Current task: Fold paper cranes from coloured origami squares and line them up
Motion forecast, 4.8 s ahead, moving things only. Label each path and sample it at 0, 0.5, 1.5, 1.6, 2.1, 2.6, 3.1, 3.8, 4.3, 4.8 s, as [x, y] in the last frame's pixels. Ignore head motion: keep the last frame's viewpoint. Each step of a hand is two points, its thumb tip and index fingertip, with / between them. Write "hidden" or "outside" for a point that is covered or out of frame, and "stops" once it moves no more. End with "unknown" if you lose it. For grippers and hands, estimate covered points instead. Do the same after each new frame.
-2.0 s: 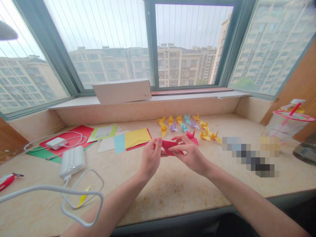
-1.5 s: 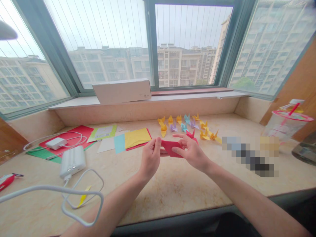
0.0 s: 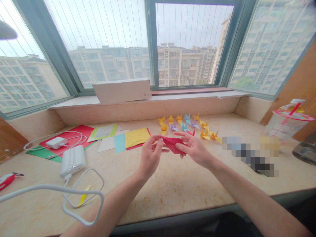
partly folded red origami paper: [173, 144] [173, 143] [173, 144] [173, 144] [173, 144] [175, 143] [177, 139] [170, 143] [169, 145] [168, 147]
left hand: [164, 138]/[164, 139] [163, 138]/[163, 141] [162, 138]/[162, 141] [162, 138]/[162, 141] [164, 139]/[164, 141] [166, 140]/[163, 138] [164, 137]/[162, 137] [173, 144]/[177, 143] [175, 145]/[177, 145] [168, 140]/[174, 143]
right hand: [175, 145]/[173, 134] [175, 144]/[173, 134] [175, 145]/[173, 137] [175, 145]/[173, 137] [176, 146]/[173, 137] [177, 144]/[175, 136] [181, 139]/[179, 138] [178, 143]/[175, 138] [177, 146]/[172, 144] [176, 150]/[168, 145]

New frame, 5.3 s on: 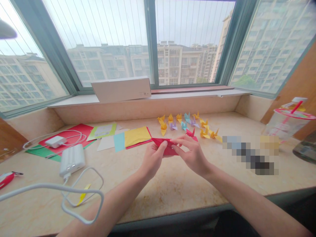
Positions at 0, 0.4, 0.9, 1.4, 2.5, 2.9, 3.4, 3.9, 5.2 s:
partly folded red origami paper: [167, 147] [167, 147] [168, 146] [168, 144] [167, 142] [167, 141] [167, 140] [168, 143] [169, 143]
left hand: [169, 141]/[173, 143] [167, 140]/[174, 143] [168, 140]/[173, 142] [173, 143]/[175, 142] [169, 141]/[175, 140] [175, 146]/[177, 141] [172, 144]/[175, 139] [175, 145]/[178, 142] [175, 146]/[176, 141]
right hand: [174, 146]/[169, 142] [176, 148]/[167, 145] [174, 147]/[172, 148] [174, 143]/[175, 140] [174, 147]/[173, 148] [176, 144]/[176, 144] [175, 146]/[170, 140] [175, 144]/[172, 141] [174, 147]/[173, 146]

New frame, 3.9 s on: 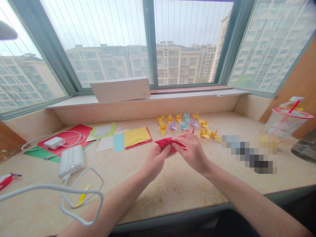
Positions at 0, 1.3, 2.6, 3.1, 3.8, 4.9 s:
partly folded red origami paper: [168, 143] [168, 143] [172, 148] [172, 149] [170, 140] [173, 145]
left hand: [174, 145]/[177, 142] [174, 146]/[175, 141] [170, 145]/[172, 145] [171, 147]/[173, 148] [169, 140]/[165, 138] [173, 147]/[173, 140]
right hand: [174, 144]/[171, 141] [174, 147]/[172, 146] [177, 144]/[174, 144] [177, 142]/[175, 140] [180, 139]/[181, 129] [173, 144]/[175, 141]

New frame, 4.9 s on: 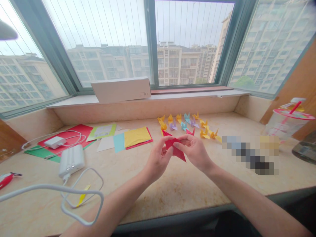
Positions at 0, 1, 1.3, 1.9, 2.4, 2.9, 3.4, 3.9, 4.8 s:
left hand: [174, 148]/[173, 140] [171, 143]/[161, 131] [171, 143]/[157, 128] [176, 149]/[165, 131] [173, 145]/[169, 143] [174, 146]/[172, 149] [176, 148]/[176, 150] [173, 145]/[173, 148] [170, 148]/[172, 147]
right hand: [174, 144]/[176, 141] [174, 147]/[170, 145] [174, 146]/[172, 142] [174, 142]/[174, 145] [175, 143]/[173, 142] [174, 145]/[175, 147] [176, 143]/[176, 144] [174, 145]/[171, 143] [174, 147]/[173, 147]

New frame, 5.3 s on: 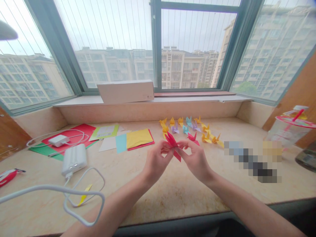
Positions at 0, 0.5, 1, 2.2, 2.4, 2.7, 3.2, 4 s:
left hand: [174, 150]/[174, 149] [173, 147]/[172, 148] [172, 143]/[174, 144] [172, 144]/[174, 145] [174, 147]/[176, 148] [175, 150]/[177, 151] [176, 149]/[176, 150] [178, 150]/[174, 150]
right hand: [176, 148]/[175, 145] [178, 153]/[171, 146] [178, 153]/[169, 146] [176, 152]/[177, 145] [176, 151]/[177, 146] [179, 148]/[177, 150] [178, 149]/[178, 145] [177, 149]/[178, 143]

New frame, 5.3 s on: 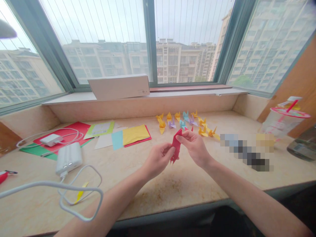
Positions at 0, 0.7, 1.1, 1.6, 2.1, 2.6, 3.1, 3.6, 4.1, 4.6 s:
partly folded red origami paper: [176, 145] [176, 150] [176, 150] [172, 142] [172, 141] [172, 140] [171, 139] [173, 143] [172, 137] [172, 136]
left hand: [177, 148]/[178, 153] [178, 154]/[177, 158] [180, 153]/[178, 157] [174, 143]/[174, 144] [171, 142]/[167, 138] [171, 142]/[171, 142] [170, 141]/[167, 134] [170, 141]/[171, 140] [169, 142]/[174, 141] [171, 144]/[166, 135]
right hand: [177, 137]/[178, 138] [180, 134]/[179, 138] [184, 130]/[180, 134] [174, 140]/[176, 134] [173, 141]/[174, 138] [177, 141]/[173, 141] [174, 143]/[176, 129] [174, 143]/[173, 141] [177, 143]/[173, 142] [174, 143]/[177, 134]

